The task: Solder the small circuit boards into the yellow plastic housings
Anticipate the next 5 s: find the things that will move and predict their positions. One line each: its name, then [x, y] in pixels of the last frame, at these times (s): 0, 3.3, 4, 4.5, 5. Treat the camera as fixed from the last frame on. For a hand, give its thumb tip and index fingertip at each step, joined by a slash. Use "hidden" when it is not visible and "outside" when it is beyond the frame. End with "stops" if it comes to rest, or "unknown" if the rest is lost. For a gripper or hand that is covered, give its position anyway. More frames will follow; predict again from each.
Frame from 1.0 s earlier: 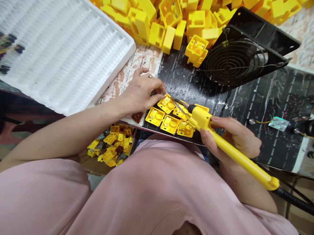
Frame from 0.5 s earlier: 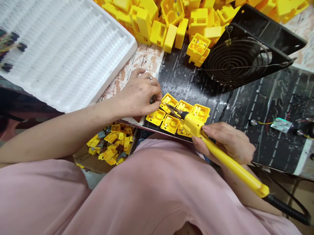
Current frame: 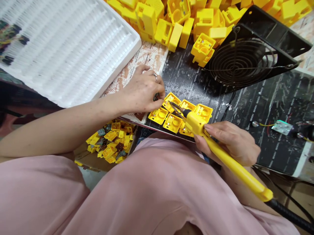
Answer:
white ribbed foam tray: [66, 46] hidden [28, 34] stops

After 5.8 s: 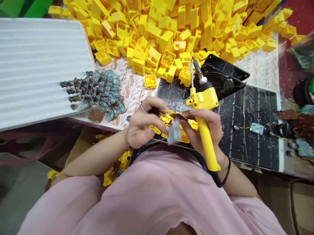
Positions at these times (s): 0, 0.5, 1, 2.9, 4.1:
yellow soldering gun: [204, 124] [199, 128] [237, 139] [227, 148] [223, 153]
small wired circuit board: [174, 129] [180, 117] hidden hidden hidden
left hand: [160, 120]/[163, 127] [192, 106]/[182, 108] [163, 112]/[165, 112] [172, 113]/[167, 114] [174, 116]/[168, 119]
right hand: [179, 120]/[189, 113] [178, 123]/[185, 118] [229, 146]/[238, 115] [208, 139]/[218, 143] [205, 146]/[216, 149]

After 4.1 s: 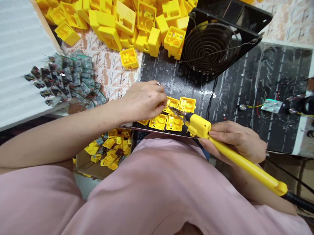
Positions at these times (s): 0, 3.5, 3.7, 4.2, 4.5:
yellow soldering gun: [217, 144] [223, 144] [208, 136] [173, 119] [215, 160]
small wired circuit board: hidden [148, 99] [147, 107] [145, 111] hidden
yellow plastic housing: [158, 121] [158, 121] [158, 121] [158, 115] [160, 114]
left hand: [163, 102]/[158, 106] [146, 111]/[149, 110] [144, 107]/[148, 107] [148, 108]/[150, 109] [152, 109]/[152, 112]
right hand: [197, 135]/[208, 139] [202, 142]/[206, 119] unknown

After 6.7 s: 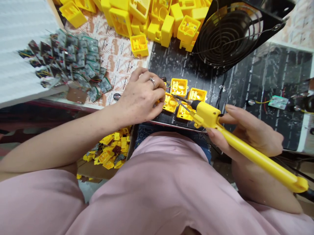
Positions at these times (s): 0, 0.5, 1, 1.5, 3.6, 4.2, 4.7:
yellow soldering gun: [225, 134] [221, 136] [212, 136] [219, 136] hidden [213, 108] [228, 98]
small wired circuit board: hidden hidden hidden hidden hidden outside [186, 99]
left hand: [162, 100]/[160, 101] [164, 93]/[162, 97] [166, 93]/[161, 95] [168, 92]/[163, 96] [106, 99]/[116, 97] outside [173, 91]/[182, 76]
right hand: [206, 126]/[231, 103] [202, 129]/[212, 127] [194, 130]/[205, 134] [197, 127]/[211, 132] unknown

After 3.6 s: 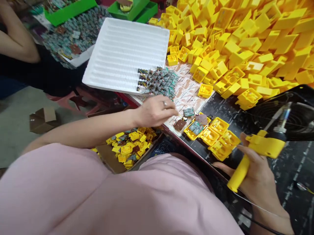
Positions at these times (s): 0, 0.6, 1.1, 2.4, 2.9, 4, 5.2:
yellow soldering gun: hidden [258, 167] [286, 171] outside [278, 200] [292, 203] [281, 200]
small wired circuit board: hidden [129, 45] [229, 147] hidden hidden hidden hidden
left hand: [169, 114]/[173, 115] [137, 51]/[139, 54] [229, 137]/[238, 129] [222, 130]/[217, 127] [218, 126]/[215, 125] [224, 127]/[217, 126] [222, 129]/[216, 127]

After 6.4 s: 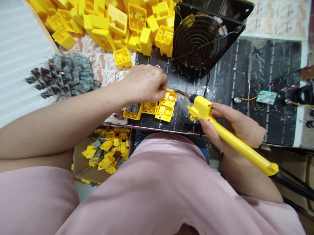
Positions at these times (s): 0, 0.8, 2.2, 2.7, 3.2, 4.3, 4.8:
yellow soldering gun: [217, 127] [221, 131] hidden hidden [203, 117] [215, 126] [229, 142]
small wired circuit board: hidden hidden hidden hidden [81, 37] [170, 120] hidden
left hand: [161, 91]/[161, 91] [159, 96]/[157, 99] [159, 95]/[170, 87] [103, 93]/[103, 83] [104, 41]/[118, 51] [177, 110]/[182, 106] [152, 111]/[154, 111]
right hand: [199, 118]/[209, 101] [203, 125]/[213, 117] unknown

